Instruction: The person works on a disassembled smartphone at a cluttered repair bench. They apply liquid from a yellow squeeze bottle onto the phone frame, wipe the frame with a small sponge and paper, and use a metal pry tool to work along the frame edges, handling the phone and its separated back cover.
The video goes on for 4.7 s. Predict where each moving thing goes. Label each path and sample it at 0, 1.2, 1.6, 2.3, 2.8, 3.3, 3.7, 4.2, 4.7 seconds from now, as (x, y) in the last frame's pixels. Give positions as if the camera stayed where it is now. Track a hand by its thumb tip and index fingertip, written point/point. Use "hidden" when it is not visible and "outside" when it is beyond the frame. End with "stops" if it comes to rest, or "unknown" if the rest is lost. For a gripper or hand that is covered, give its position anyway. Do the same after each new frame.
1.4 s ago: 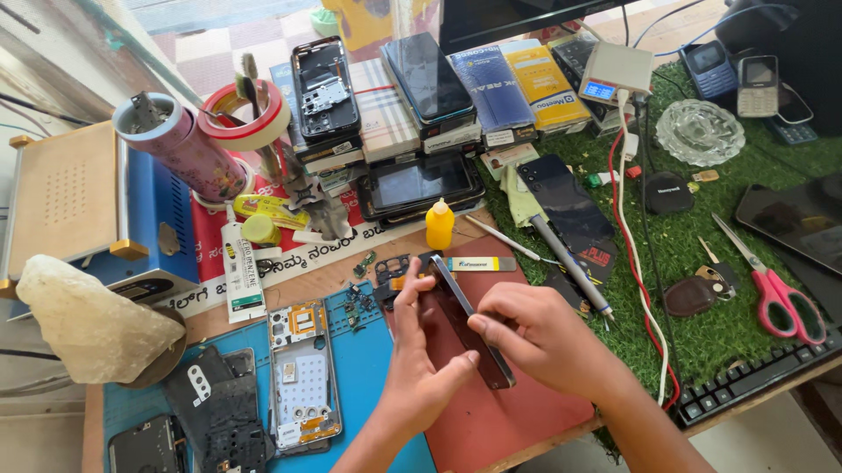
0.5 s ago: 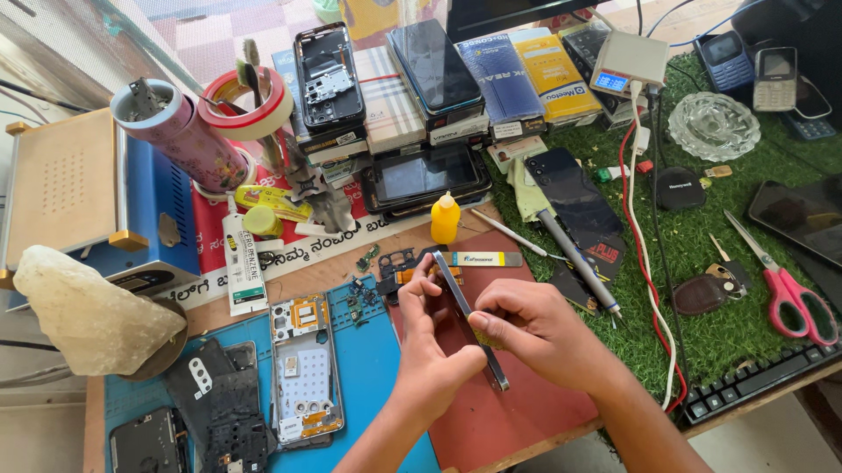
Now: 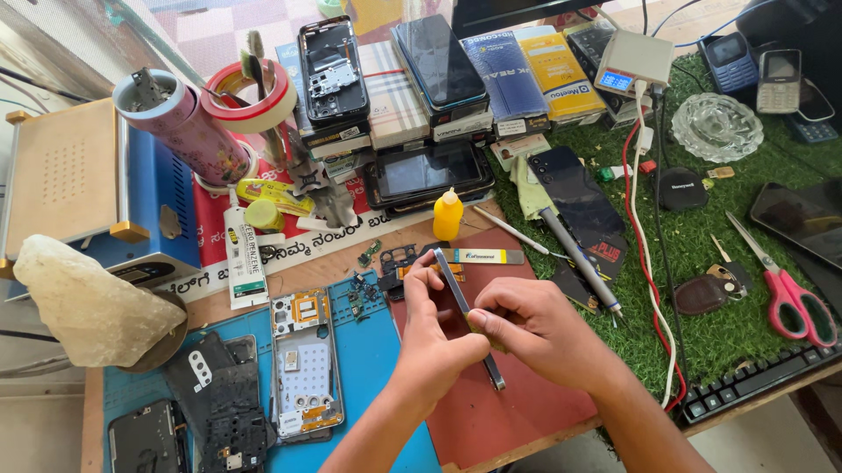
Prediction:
blue-grey smartphone frame: (468, 319) (478, 316) (472, 317) (467, 318) (460, 320) (453, 324) stops
thin white-silver metal pry knife: (516, 233) (517, 203) (620, 404) (540, 356) (535, 354) (537, 335) (536, 336) (598, 335) (595, 443)
left hand: (484, 336)/(444, 273) (497, 336)/(453, 280) (493, 334)/(439, 282) (487, 334)/(439, 285) (479, 340)/(433, 295) (489, 385)/(492, 363) (504, 375)/(492, 356) (500, 360)/(490, 361) (509, 360)/(493, 356)
right hand: (476, 318)/(480, 323) (522, 213)/(528, 215) (640, 408)/(627, 387) (510, 393)/(529, 375) (513, 390)/(528, 372) (528, 374)/(529, 346) (525, 373)/(522, 354) (611, 359)/(579, 339) (595, 455)/(592, 432)

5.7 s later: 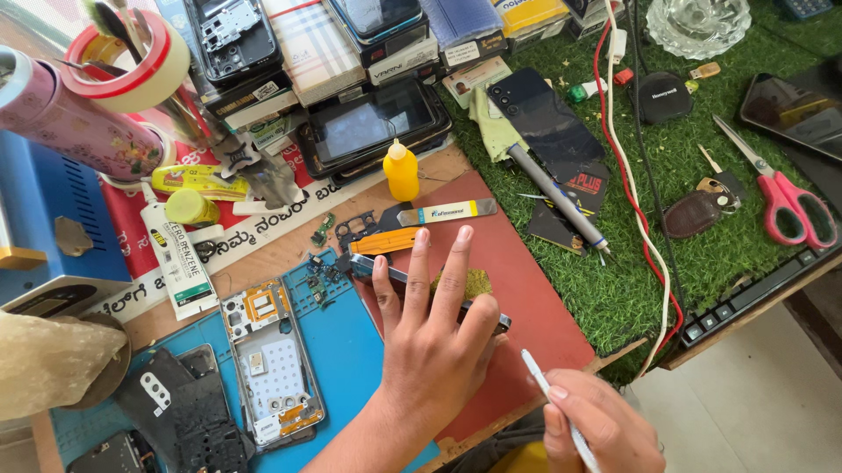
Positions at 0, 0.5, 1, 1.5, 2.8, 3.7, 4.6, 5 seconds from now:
small yellow and white card: (470, 285) (469, 285) (468, 286) (468, 287) (447, 308) (451, 314) (455, 323) (464, 329)
thin white-silver metal pry knife: (564, 417) (570, 414) (601, 391) (603, 377) (574, 371) (575, 359) stops
left hand: (495, 323)/(480, 312) (496, 327)/(480, 312) (494, 323)/(479, 315) (496, 321)/(476, 315) (496, 337)/(451, 336) (493, 340)/(458, 320) (444, 322)/(451, 309) (460, 332)/(471, 315)
right hand: (551, 399)/(564, 386) (557, 398)/(569, 385) (585, 385)/(580, 366) (590, 377)/(583, 360) (559, 374)/(550, 355) (561, 365)/(544, 352) (551, 359)/(540, 351) (548, 359)/(536, 354)

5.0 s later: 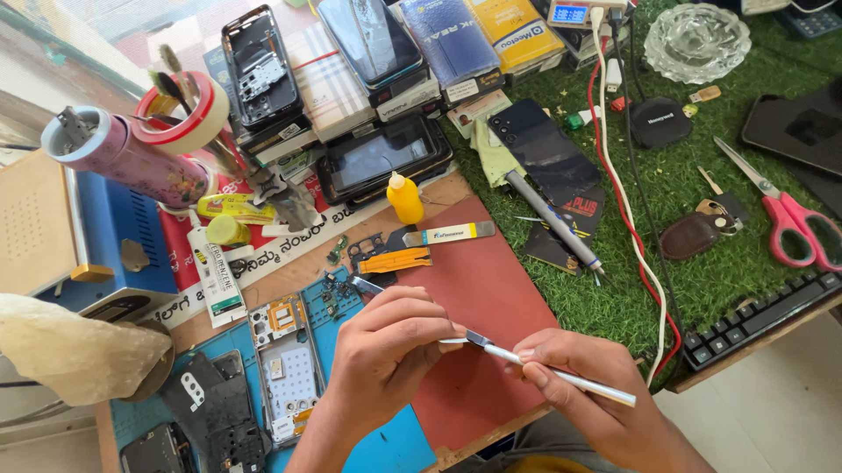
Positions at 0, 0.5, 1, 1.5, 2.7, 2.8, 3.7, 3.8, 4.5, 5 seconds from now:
small yellow and white card: (450, 342) (461, 344) (467, 350) (469, 354) (457, 370) (457, 368) (456, 366) (453, 362) (447, 362) (454, 371)
left hand: (448, 345)/(455, 329) (447, 341)/(468, 328) (456, 346)/(472, 332) (460, 352)/(475, 337) (444, 365)/(461, 353) (445, 362)/(460, 350) (459, 367)/(459, 353) (450, 364)/(452, 346) (440, 350)/(448, 340) (449, 360)/(458, 352)
right hand: (535, 374)/(524, 369) (535, 374)/(525, 366) (533, 376)/(525, 365) (533, 380)/(524, 366) (529, 383)/(522, 371) (528, 383)/(520, 371) (526, 387)/(519, 376) (527, 385)/(520, 373) (548, 391)/(533, 380) (551, 377)/(536, 368)

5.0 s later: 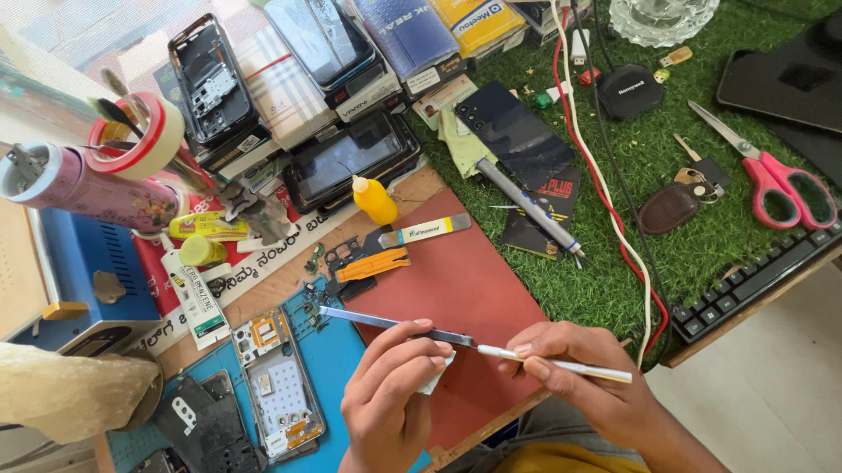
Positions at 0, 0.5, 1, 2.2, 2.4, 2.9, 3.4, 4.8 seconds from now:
small yellow and white card: (434, 373) (454, 374) (454, 379) (450, 357) (453, 368) (436, 344) (426, 339) (428, 341)
left hand: (429, 362)/(435, 355) (450, 369)/(457, 354) (450, 370)/(455, 359) (434, 364)/(444, 351) (442, 367)/(450, 352) (422, 349)/(433, 330) (412, 340)/(417, 326) (422, 341)/(421, 328)
right hand: (536, 368)/(521, 360) (535, 375)/(520, 370) (530, 379)/(518, 375) (528, 382)/(513, 376) (526, 383)/(513, 373) (527, 376)/(514, 370) (529, 376)/(516, 370) (540, 343)/(525, 354)

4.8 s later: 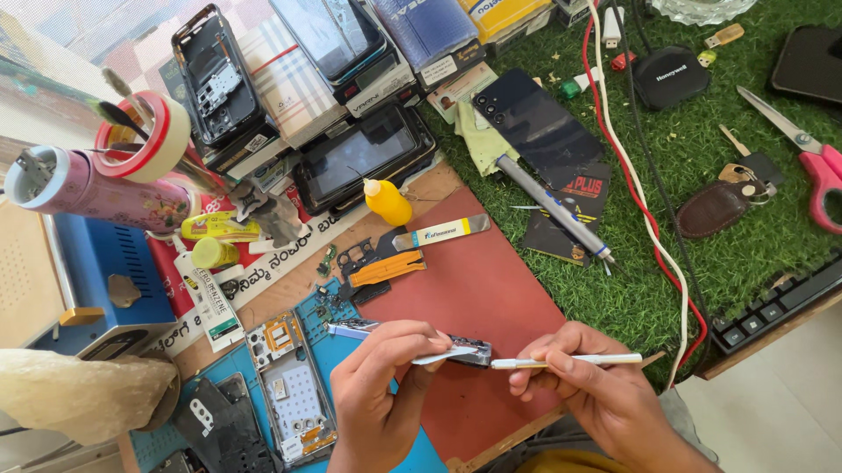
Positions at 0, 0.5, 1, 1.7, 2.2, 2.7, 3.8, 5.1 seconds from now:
small yellow and white card: (445, 355) (454, 350) (450, 353) (423, 353) (376, 302) (396, 291) stops
thin white-silver metal pry knife: (562, 361) (569, 387) (565, 380) (565, 372) (557, 375) (561, 365) (554, 419) (553, 357)
left hand: (438, 354)/(436, 342) (443, 350)/(445, 340) (439, 351)/(441, 340) (429, 350)/(422, 340) (377, 297)/(371, 289) (382, 296)/(385, 282) stops
right hand: (564, 354)/(547, 364) (559, 386)/(544, 382) (558, 383)/(542, 383) (557, 373)/(545, 377) (546, 379)/(532, 370) (553, 368)/(537, 362) (525, 400)/(525, 388) (536, 362)/(522, 362)

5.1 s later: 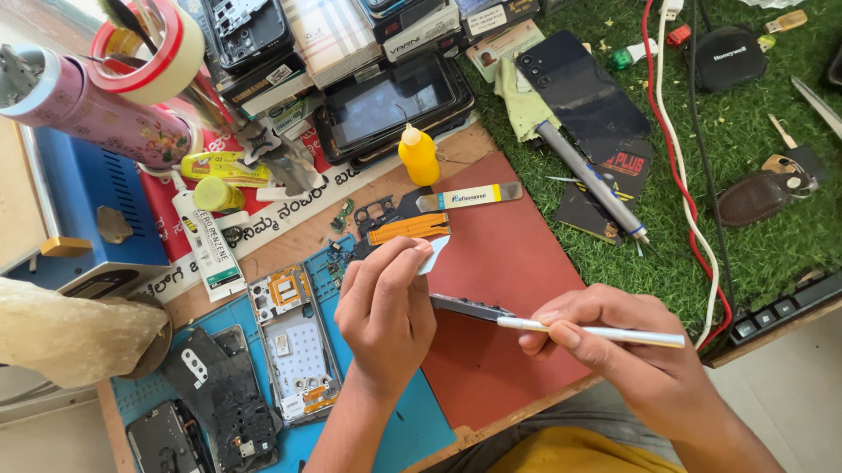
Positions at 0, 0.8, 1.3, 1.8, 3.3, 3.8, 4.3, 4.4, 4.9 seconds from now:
blue-grey smartphone frame: (438, 304) (439, 304) (436, 298) (429, 288) (429, 295) stops
small yellow and white card: (432, 255) (434, 260) (439, 257) (445, 263) (555, 336) (548, 348) (542, 377) (536, 379) (514, 378)
thin white-silver metal pry knife: (585, 332) (500, 395) (518, 335) (488, 297) (434, 317) (436, 319) (436, 317) (434, 319) (432, 324)
left hand: (414, 261)/(419, 246) (418, 265)/(423, 250) (426, 264)/(428, 247) (444, 278)/(439, 256) (472, 288)/(463, 286) (482, 296)/(459, 301) (488, 303)/(460, 304) (488, 306)/(460, 307) (492, 315)/(460, 307)
right hand: (567, 335)/(550, 335) (465, 390)/(498, 368) (475, 344)/(493, 318) (474, 318)/(485, 278) (554, 345)/(566, 326) (545, 351)/(563, 334) (551, 397)/(550, 365) (544, 394)/(540, 370) (516, 391)/(514, 381)

